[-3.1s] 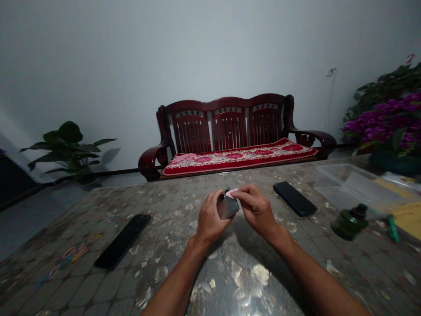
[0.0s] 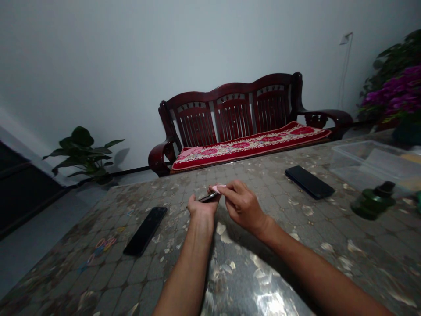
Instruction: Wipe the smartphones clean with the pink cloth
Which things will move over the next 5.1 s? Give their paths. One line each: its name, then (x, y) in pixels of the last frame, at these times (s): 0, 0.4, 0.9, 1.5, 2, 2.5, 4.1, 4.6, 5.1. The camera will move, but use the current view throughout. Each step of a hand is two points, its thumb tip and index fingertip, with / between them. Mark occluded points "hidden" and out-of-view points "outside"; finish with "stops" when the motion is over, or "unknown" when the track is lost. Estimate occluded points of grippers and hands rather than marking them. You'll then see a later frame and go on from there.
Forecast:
black smartphone with silver edges: hidden (198, 197) (198, 195) (198, 191) (198, 191) (195, 190) (228, 202) (232, 206) (230, 209)
pink cloth: (216, 189) (216, 193) (215, 194) (215, 195) (218, 194) (222, 194) (238, 183) (228, 184) (232, 178)
right hand: (230, 196)/(215, 189) (226, 201)/(211, 193) (221, 202)/(211, 197) (219, 204)/(211, 197) (224, 202)/(213, 196) (229, 200)/(216, 196) (237, 179)/(234, 173) (235, 187)/(227, 190) (240, 183)/(230, 184)

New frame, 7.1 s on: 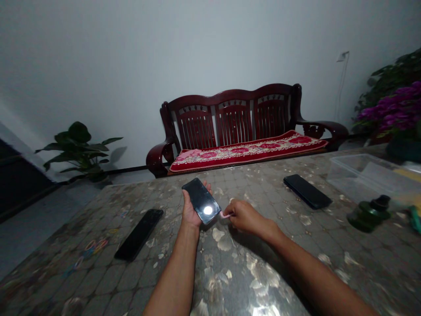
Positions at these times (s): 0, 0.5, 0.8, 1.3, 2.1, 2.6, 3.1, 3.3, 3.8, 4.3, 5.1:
black smartphone with silver edges: (201, 200) (209, 198) (213, 198) (232, 198) (301, 183) (301, 183) (299, 184) (307, 188) stops
pink cloth: (225, 215) (229, 240) (229, 240) (229, 240) (229, 240) (229, 240) (229, 240) (229, 240) (226, 242) (230, 230) (236, 218)
black smartphone: (139, 234) (139, 234) (139, 234) (139, 234) (139, 234) (139, 234) (139, 234) (139, 234) (139, 234) (141, 230) (173, 226)
left hand: (185, 187)/(200, 181) (195, 189)/(207, 181) (206, 188)/(214, 181) (226, 191)/(228, 182) (213, 191)/(206, 185) (212, 193)/(207, 187) (214, 193)/(208, 187) (215, 195)/(211, 189) (189, 203)/(183, 195) (153, 226)/(148, 217) (182, 206)/(173, 213)
right hand: (231, 218)/(223, 219) (217, 219)/(219, 185) (220, 223)/(220, 186) (242, 222)/(241, 189) (306, 196)/(315, 175) (304, 195)/(316, 176) (300, 194)/(307, 172) (260, 210)/(255, 194) (231, 244)/(220, 231) (231, 226)/(227, 224) (236, 215)/(237, 212)

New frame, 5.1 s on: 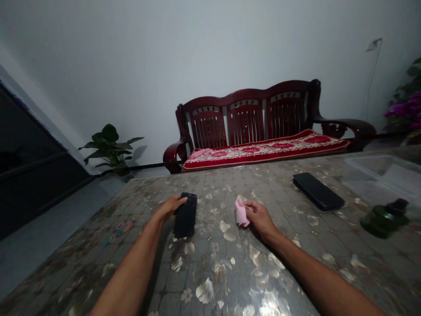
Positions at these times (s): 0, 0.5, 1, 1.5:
pink cloth: (241, 212) (260, 201) (257, 201) (253, 202)
black smartphone: (186, 214) (238, 216) stops
left hand: (194, 199)/(186, 205) (235, 195)/(230, 205) (234, 202)/(228, 205) (232, 202)/(228, 198)
right hand: (242, 209)/(243, 208) (259, 197)/(259, 194) (260, 195)/(259, 196) (256, 197)/(252, 195)

